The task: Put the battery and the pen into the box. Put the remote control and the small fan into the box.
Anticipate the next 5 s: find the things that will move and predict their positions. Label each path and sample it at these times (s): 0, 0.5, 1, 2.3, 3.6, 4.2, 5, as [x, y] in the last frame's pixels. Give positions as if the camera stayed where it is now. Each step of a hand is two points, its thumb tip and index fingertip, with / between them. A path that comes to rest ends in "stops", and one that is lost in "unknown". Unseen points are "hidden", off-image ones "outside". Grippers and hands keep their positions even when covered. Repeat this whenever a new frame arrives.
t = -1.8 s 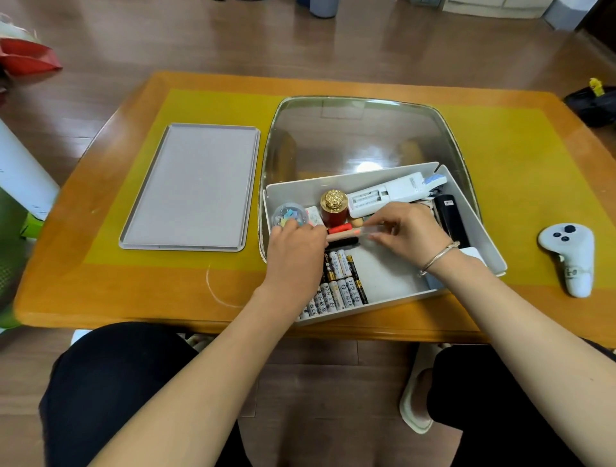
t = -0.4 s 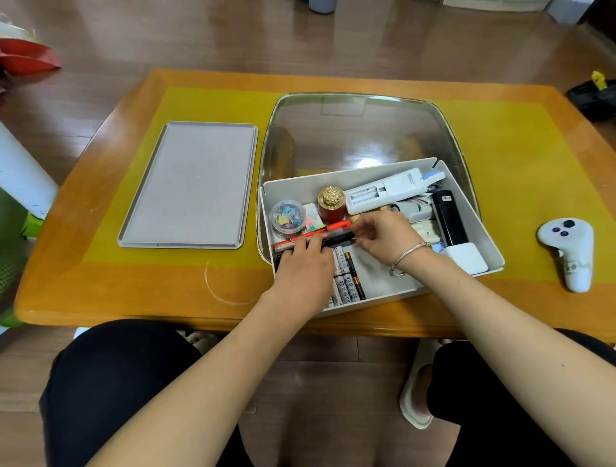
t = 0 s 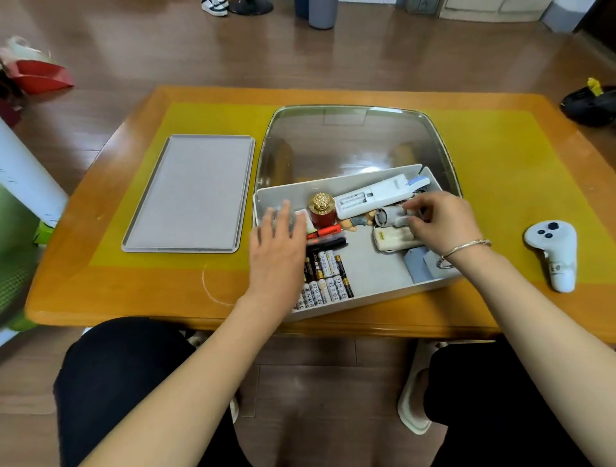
white remote control: [372, 196] [365, 197] [364, 191] [336, 232] [367, 254] [380, 266] [367, 251]
beige remote control: [397, 239] [397, 239] [397, 239] hidden hidden [456, 195] [451, 209]
left hand: [286, 257]/[297, 210] [267, 245]/[254, 191] [263, 237]/[254, 184] [331, 240]/[316, 237] [367, 266]/[359, 242] [388, 256]/[372, 237] [367, 266]/[343, 234]
right hand: [410, 217]/[403, 210] [368, 208]/[371, 187] [379, 196]/[376, 187] [365, 249]/[365, 230] [395, 221]/[391, 198] [477, 183]/[477, 160] [475, 216]/[470, 205]

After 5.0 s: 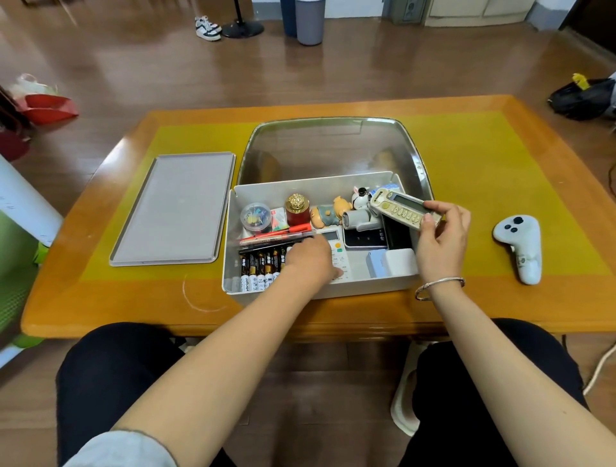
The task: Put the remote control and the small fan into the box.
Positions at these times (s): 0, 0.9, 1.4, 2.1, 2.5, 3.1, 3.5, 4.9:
white remote control: [337, 254] [339, 253] [338, 258] [331, 250] [332, 248] [331, 249] [331, 251] [330, 242]
beige remote control: [402, 209] [396, 213] [379, 212] [278, 227] [272, 235] [277, 241] [297, 248] [309, 256]
left hand: [337, 269]/[316, 239] [344, 274]/[332, 236] [329, 240]/[329, 226] [280, 221]/[279, 218] [272, 226]/[275, 230] [277, 227]/[277, 237] [299, 233]/[293, 240] [268, 243]/[271, 237]
right hand: [430, 215]/[425, 205] [421, 217]/[416, 208] [412, 210]/[403, 201] [321, 252]/[320, 251] [306, 270]/[324, 275] [303, 266]/[326, 269] [321, 255]/[333, 266] [302, 264]/[302, 249]

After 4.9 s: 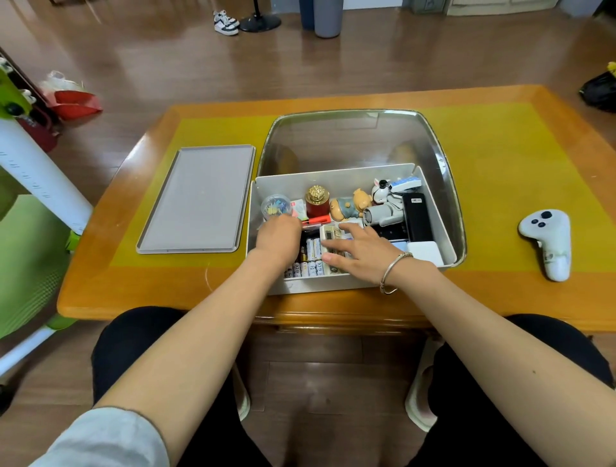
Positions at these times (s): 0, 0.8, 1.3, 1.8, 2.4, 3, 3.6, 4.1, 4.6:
gray plastic storage box: [346, 229] [346, 229] [346, 229] [342, 230] [335, 233] stops
white remote control: [353, 231] [351, 229] [345, 253] stops
beige remote control: [332, 245] [332, 245] [330, 248] [322, 258] stops
white folding mini fan: [383, 214] [383, 214] [383, 214] [383, 214] [383, 214] [379, 217] [365, 206] [329, 232] [321, 256]
black and white stapler: [417, 217] [417, 217] [417, 217] [417, 217] [417, 217] [413, 198] [410, 180] [379, 181] [340, 201]
left hand: [288, 234]/[291, 228] [285, 221]/[289, 212] [326, 236]/[317, 233] [258, 241]/[241, 200] [259, 221]/[243, 187] [372, 229]/[363, 208] [357, 194]/[350, 190] [346, 186]/[349, 190] [345, 214]/[358, 207]
right hand: [322, 255]/[321, 240] [327, 247]/[333, 242] [365, 254]/[366, 260] [442, 236]/[438, 222] [415, 221]/[430, 195] [394, 225]/[406, 189] [414, 183]/[419, 178] [386, 184]/[385, 175] [394, 188]/[395, 182]

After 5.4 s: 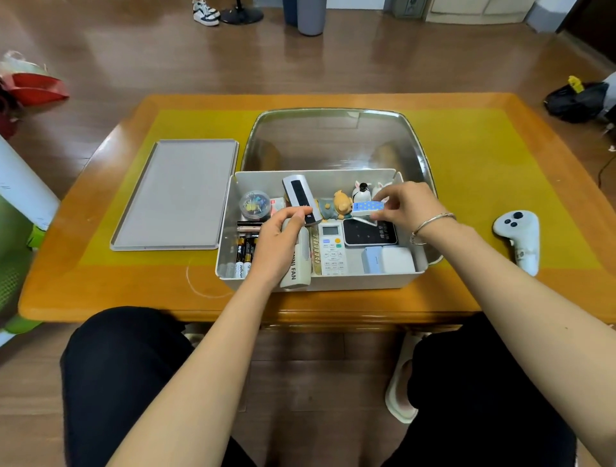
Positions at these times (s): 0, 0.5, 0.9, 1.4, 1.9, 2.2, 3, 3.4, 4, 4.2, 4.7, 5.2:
white folding mini fan: [298, 258] [299, 258] [299, 257] [298, 257] [299, 256] [299, 257] [302, 261] [299, 253] [300, 252] [301, 251] [300, 250] [314, 233]
black and white stapler: [301, 198] [301, 200] [301, 200] [303, 197] [305, 198] [304, 198] [334, 200] [375, 212] [367, 243] [364, 243] [360, 246] [357, 250]
small blue patterned stapler: [368, 208] [360, 256] [360, 266] stops
left hand: [302, 209]/[314, 205] [303, 207]/[314, 204] [304, 208]/[315, 206] [305, 207]/[316, 206] [305, 208]/[316, 205] [305, 208]/[317, 205] [322, 216]/[335, 222] [293, 204]/[308, 209] [293, 206]/[304, 209] [293, 207]/[304, 209] [291, 208]/[302, 211] [291, 214]/[298, 202]
right hand: [369, 217]/[373, 204] [368, 251]/[353, 248] [353, 257]/[349, 250] [356, 264]/[347, 253] [384, 235]/[368, 244] [375, 249]/[375, 247] [334, 188]/[332, 165] [379, 208]/[369, 192] [387, 236]/[377, 234] [374, 240]/[365, 230] [365, 239]/[363, 238] [353, 235]/[356, 237]

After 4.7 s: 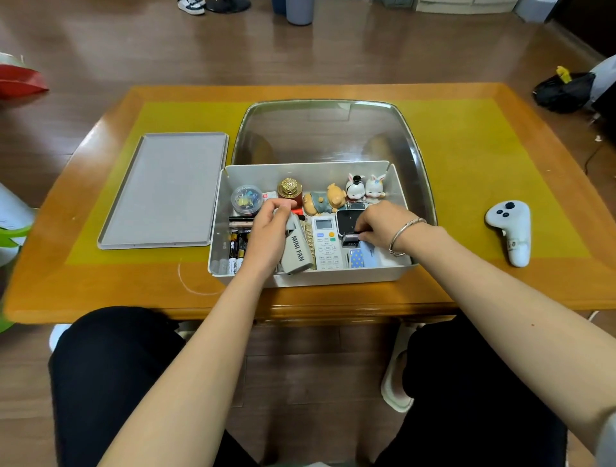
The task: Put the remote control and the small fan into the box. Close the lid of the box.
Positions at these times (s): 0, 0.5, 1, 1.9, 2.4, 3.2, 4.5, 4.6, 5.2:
white folding mini fan: [295, 245] [307, 227] [316, 221] [339, 226] [358, 214] [355, 220] [355, 220] [355, 221] [367, 222]
flat gray box lid: [167, 190] [167, 190] [167, 190] [167, 190] [167, 190] [167, 190] [153, 184] [149, 175] [181, 83]
left hand: [284, 201]/[295, 204] [284, 208]/[291, 196] [298, 211]/[297, 198] [324, 234]/[326, 203] [243, 219]/[232, 184] [231, 229]/[216, 191] [185, 233]/[173, 213] [173, 220]/[168, 201] [131, 105]/[144, 87]
right hand: [359, 232]/[357, 231] [347, 228]/[350, 230] [323, 237]/[322, 212] [340, 246]/[334, 216] [361, 226]/[356, 205] [343, 236]/[351, 206] [352, 237]/[360, 208] [352, 238]/[361, 208] [361, 187]/[363, 157]

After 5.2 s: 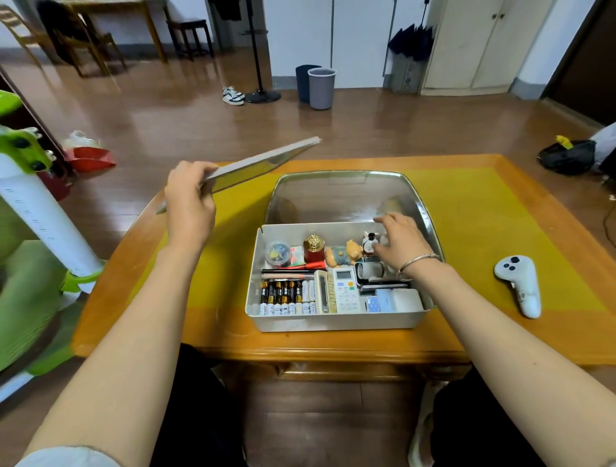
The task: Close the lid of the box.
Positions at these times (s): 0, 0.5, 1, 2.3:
flat gray box lid: [243, 170] [340, 170] [327, 197] [335, 262]
left hand: [204, 184]/[214, 172] [256, 161]/[255, 149] [237, 194]/[235, 189] [253, 258]/[244, 255]
right hand: [374, 242]/[375, 218] [396, 188]/[419, 173] [409, 193]/[407, 196] [405, 259]/[415, 245]

